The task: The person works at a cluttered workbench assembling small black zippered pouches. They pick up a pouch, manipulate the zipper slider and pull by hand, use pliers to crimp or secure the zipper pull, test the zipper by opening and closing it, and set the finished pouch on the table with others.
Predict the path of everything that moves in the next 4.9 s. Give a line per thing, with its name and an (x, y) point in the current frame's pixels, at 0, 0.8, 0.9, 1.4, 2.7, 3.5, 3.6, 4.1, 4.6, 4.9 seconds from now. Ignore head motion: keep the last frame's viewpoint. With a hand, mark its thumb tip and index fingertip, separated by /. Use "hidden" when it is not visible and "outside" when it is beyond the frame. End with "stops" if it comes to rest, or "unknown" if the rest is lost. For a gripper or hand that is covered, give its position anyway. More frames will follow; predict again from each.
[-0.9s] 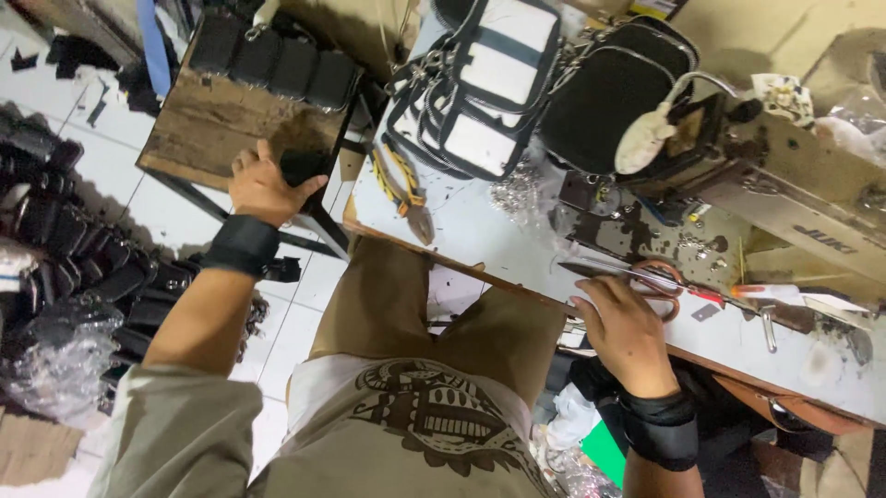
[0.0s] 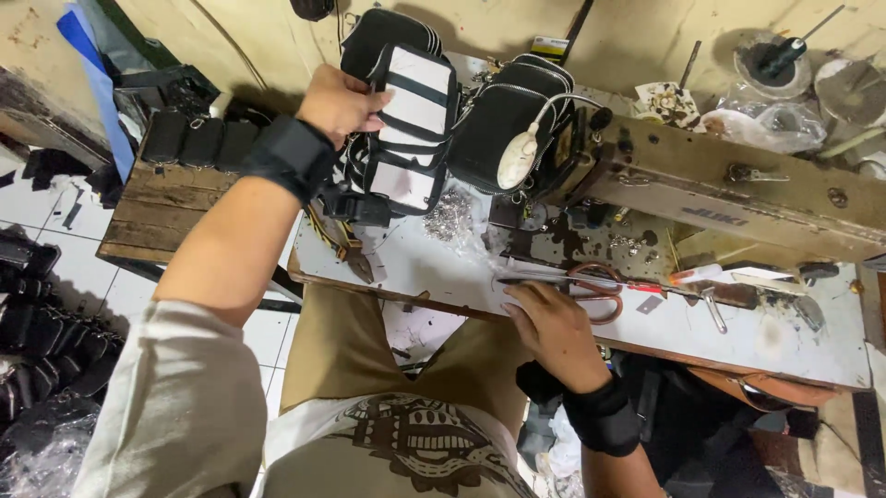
black zippered pouch with white lining: (417, 93) (413, 254) (417, 255) (442, 244) (398, 215) (381, 214) (386, 213) (415, 246) (426, 272) (425, 274)
left hand: (386, 96)/(370, 98) (376, 218)/(389, 210) (382, 218)/(388, 210) (398, 256)/(383, 249) (446, 230)/(402, 170) (422, 242)/(406, 171) (433, 274)/(415, 180) (436, 298)/(439, 212) (420, 304)/(430, 263) (425, 311)/(435, 263)
right hand: (511, 310)/(507, 287) (470, 277)/(468, 260) (477, 268)/(472, 260) (502, 240)/(511, 248) (438, 255)/(449, 265) (458, 248)/(454, 248) (460, 256)/(454, 245) (414, 291)/(432, 235) (418, 271)/(418, 271) (441, 258)/(447, 252)

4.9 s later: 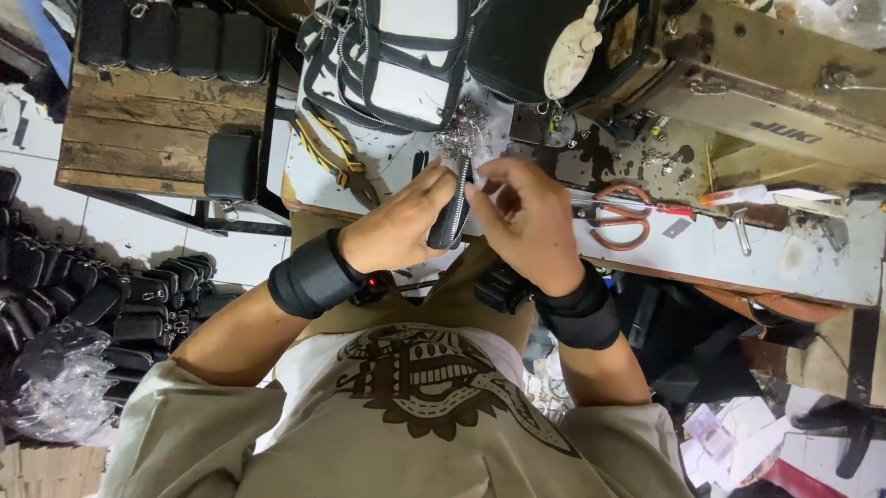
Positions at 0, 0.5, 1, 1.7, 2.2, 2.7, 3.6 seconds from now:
small metal zipper slider: hidden hidden hidden hidden (478, 173) (466, 191) hidden
left hand: (447, 245)/(460, 190) (464, 248)/(463, 180) (460, 250)/(456, 181) (445, 261)/(455, 190) (446, 260)/(455, 189) (445, 259)/(454, 193) (451, 164)/(441, 179)
right hand: (474, 188)/(482, 180) (457, 235)/(465, 170) (441, 247)/(456, 178) (474, 178)/(460, 146) (466, 187)/(476, 145) (461, 209)/(466, 179) (481, 184)/(493, 175)

